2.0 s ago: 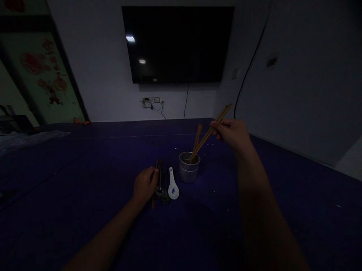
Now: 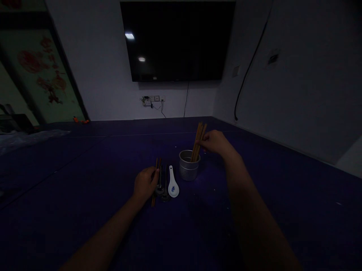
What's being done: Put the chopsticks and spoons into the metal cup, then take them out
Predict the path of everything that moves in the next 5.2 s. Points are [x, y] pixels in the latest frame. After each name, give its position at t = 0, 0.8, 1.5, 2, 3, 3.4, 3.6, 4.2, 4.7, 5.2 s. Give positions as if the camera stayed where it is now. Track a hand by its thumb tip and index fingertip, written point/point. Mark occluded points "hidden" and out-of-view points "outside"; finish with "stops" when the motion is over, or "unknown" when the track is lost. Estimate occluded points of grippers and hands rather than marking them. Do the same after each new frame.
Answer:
pair of wooden chopsticks: [156, 184] [156, 184] [155, 180] [152, 182] [150, 181] [153, 169] [158, 164] [170, 141] [175, 143] [190, 137]
left hand: [158, 171]/[158, 176] [155, 173]/[153, 176] [155, 176]/[152, 176] [156, 175]/[151, 180] [153, 178]/[150, 181] [154, 167]/[151, 173] [156, 165]/[155, 167] [159, 167]/[157, 171] [157, 169]/[155, 172] [157, 172]/[157, 173]
right hand: [196, 142]/[201, 148] [198, 128]/[207, 138] [160, 155]/[165, 157] [159, 175]/[159, 175] [158, 176]/[159, 174] [154, 165]/[159, 169] [150, 156]/[155, 165] [163, 138]/[160, 145] [178, 127]/[180, 135] [203, 112]/[200, 121]

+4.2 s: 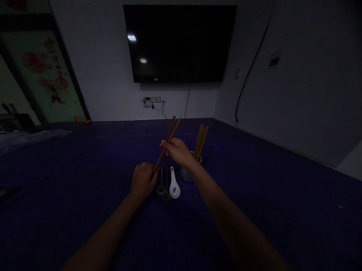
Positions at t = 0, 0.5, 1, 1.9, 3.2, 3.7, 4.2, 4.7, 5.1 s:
pair of wooden chopsticks: [166, 146] [172, 147] [188, 141] [199, 142] [199, 146] [199, 146] [199, 146] [199, 146] hidden
left hand: [157, 169]/[155, 173] [155, 171]/[154, 174] [156, 174]/[155, 175] [156, 177]/[156, 178] stops
right hand: [161, 141]/[158, 148] [176, 131]/[178, 139] [199, 118]/[197, 126] [201, 127]/[203, 135] [199, 138]/[200, 138] [194, 140]/[202, 147] [198, 139]/[200, 140] [191, 145]/[197, 147] [194, 163]/[197, 164]

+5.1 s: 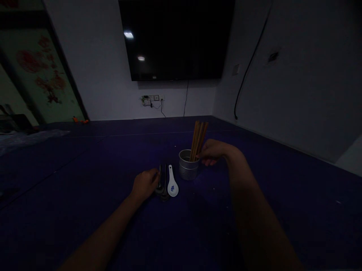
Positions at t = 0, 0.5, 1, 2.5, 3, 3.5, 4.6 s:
metal spoon: [160, 184] [160, 184] [160, 184] [160, 184] [160, 179] [158, 176] [158, 172]
left hand: [159, 175]/[158, 178] [159, 175]/[158, 178] [159, 175]/[158, 178] [160, 176]/[157, 182] [162, 180]/[156, 186] [160, 180]/[157, 186] [158, 176]/[155, 183]
right hand: [197, 159]/[200, 160] [200, 157]/[198, 159] [197, 155]/[193, 157] [198, 150]/[194, 154] [196, 138]/[194, 142] [187, 142]/[184, 147] [166, 164]/[163, 167]

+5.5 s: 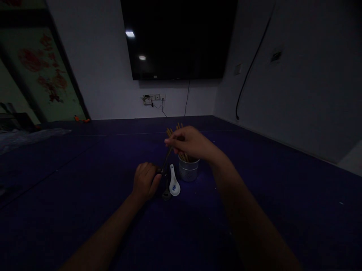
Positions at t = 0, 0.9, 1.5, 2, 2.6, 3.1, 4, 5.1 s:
metal spoon: [166, 161] [196, 140] [192, 150] [191, 151] [192, 150] [191, 148] hidden hidden
metal spoon: [166, 189] [166, 189] [166, 189] [166, 189] [166, 189] [166, 189] [162, 186] [157, 179]
left hand: [159, 174]/[160, 175] [156, 171]/[155, 176] [158, 171]/[156, 177] [159, 171]/[157, 176] [163, 178]/[165, 177] [157, 182]/[166, 180] [161, 181]/[164, 183] [154, 172]/[160, 164]
right hand: [164, 141]/[168, 149] [201, 122]/[199, 128] [188, 133]/[194, 140] [186, 144]/[192, 149] [186, 140]/[188, 143] [190, 122]/[190, 128] [163, 146]/[163, 151] [163, 154]/[168, 163]

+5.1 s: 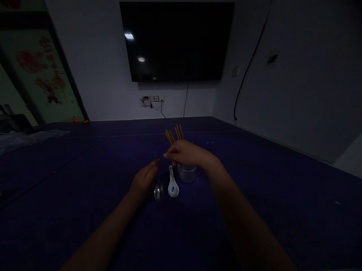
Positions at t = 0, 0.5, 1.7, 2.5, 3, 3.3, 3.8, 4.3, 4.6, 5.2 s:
metal spoon: [158, 181] [167, 167] [191, 150] [190, 153] [192, 150] [194, 147] stops
white ceramic soup spoon: [173, 185] [173, 185] [173, 185] [173, 185] [173, 185] [169, 186] [170, 186] [169, 181] [167, 178] [171, 150]
left hand: [154, 174]/[160, 166] [164, 178]/[171, 170] [158, 178]/[164, 174] [161, 179]/[167, 175] [167, 184]/[172, 174] [167, 184]/[173, 176] [168, 179]/[174, 178] [169, 177]/[172, 173] [167, 172]/[169, 171] [164, 169]/[162, 174]
right hand: [163, 157]/[168, 165] [156, 156]/[164, 161] [190, 139]/[191, 145] [190, 149]/[190, 154] [191, 144]/[191, 144] [191, 134]/[193, 128] [188, 132]/[187, 127] [173, 156]/[170, 158] [169, 163]/[165, 161] [180, 134]/[178, 139]

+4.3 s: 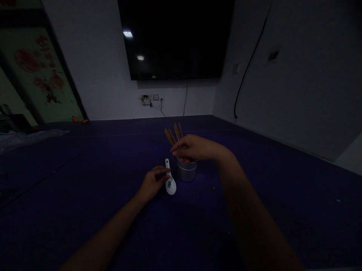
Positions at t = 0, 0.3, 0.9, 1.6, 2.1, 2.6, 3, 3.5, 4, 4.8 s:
metal spoon: [196, 144] [196, 144] [196, 144] [196, 144] [196, 144] [196, 144] [196, 144] [196, 144] [196, 144] [260, 135]
white ceramic soup spoon: [170, 180] [167, 177] [172, 148] [188, 153] [188, 156] [187, 158] [185, 158] [179, 157] [179, 157] [227, 141]
metal cup: [187, 168] [187, 168] [187, 168] [187, 168] [187, 168] [187, 168] [187, 168] [187, 168] [185, 169] [240, 151]
left hand: [170, 175]/[172, 172] [168, 170]/[170, 170] [165, 168]/[163, 172] [162, 170]/[161, 179] [163, 171]/[162, 178] [165, 171]/[163, 179] [165, 172]/[163, 179] [165, 171]/[162, 180] [160, 173]/[159, 181] [162, 176]/[161, 184]
right hand: [174, 154]/[170, 156] [170, 161]/[166, 160] [181, 131]/[179, 136] [189, 141]/[187, 145] [188, 151]/[189, 156] [187, 156]/[187, 159] [186, 157]/[186, 159] [192, 131]/[189, 132] [186, 179]/[191, 151] [223, 156]/[238, 148]

